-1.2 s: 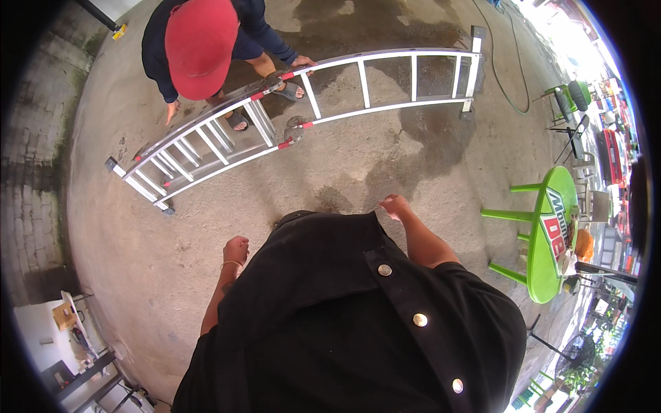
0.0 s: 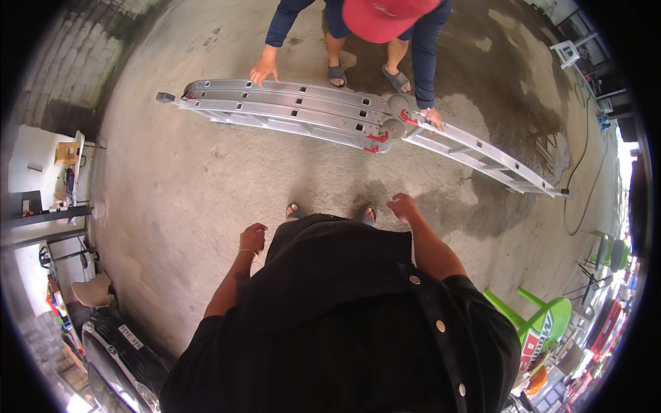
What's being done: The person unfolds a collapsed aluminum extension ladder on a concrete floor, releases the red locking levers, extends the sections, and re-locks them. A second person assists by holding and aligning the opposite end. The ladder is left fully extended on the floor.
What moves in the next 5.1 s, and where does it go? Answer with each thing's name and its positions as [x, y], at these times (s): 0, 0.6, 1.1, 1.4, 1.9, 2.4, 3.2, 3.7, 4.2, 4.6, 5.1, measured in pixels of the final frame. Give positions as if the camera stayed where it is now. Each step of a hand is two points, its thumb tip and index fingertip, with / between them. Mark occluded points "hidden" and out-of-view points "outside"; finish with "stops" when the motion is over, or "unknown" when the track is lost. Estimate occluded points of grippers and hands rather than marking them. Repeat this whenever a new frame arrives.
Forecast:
folding aluminum ladder: [372, 122] [372, 122] [372, 122] [372, 122] [372, 122] [440, 147] [467, 131] [503, 115] [480, 106] [440, 106] [316, 117]
left hand: [262, 232]/[265, 230] [202, 195]/[205, 196] [218, 158]/[222, 160] [244, 123]/[249, 127] [267, 105]/[261, 108] [386, 163]/[380, 173] [409, 188]/[399, 193] [414, 233]/[413, 236] [365, 223]/[364, 221] [325, 222]/[326, 223] [264, 183]/[266, 184]
right hand: [387, 204]/[394, 200] [308, 193]/[319, 190] [358, 197]/[365, 203] [401, 241]/[406, 250] [498, 209]/[500, 219] [519, 194]/[521, 198] [543, 167]/[543, 169] [579, 149]/[580, 148] [588, 113]/[589, 106] [544, 53]/[557, 47] [395, 272]/[408, 265]

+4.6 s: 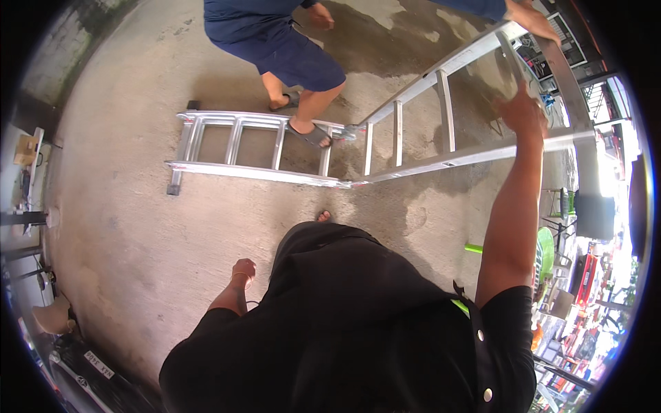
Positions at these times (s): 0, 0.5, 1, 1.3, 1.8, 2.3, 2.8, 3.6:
folding aluminum ladder: [367, 150] [241, 151] stops
cigarette: hidden hidden hidden hidden [139, 275] [141, 293] [139, 319] hidden
left hand: [250, 268]/[252, 268] [188, 233]/[190, 233] [138, 230]/[139, 231] [135, 247]/[137, 248] [136, 275]/[139, 275] [139, 294]/[143, 288] [143, 333]/[146, 320] unknown
right hand: [501, 97]/[521, 88] [323, 315]/[336, 307] [258, 342]/[275, 339] [241, 334]/[255, 329] [254, 370]/[263, 371] [245, 364]/[254, 364] [229, 369]/[238, 369] [199, 366]/[209, 368]

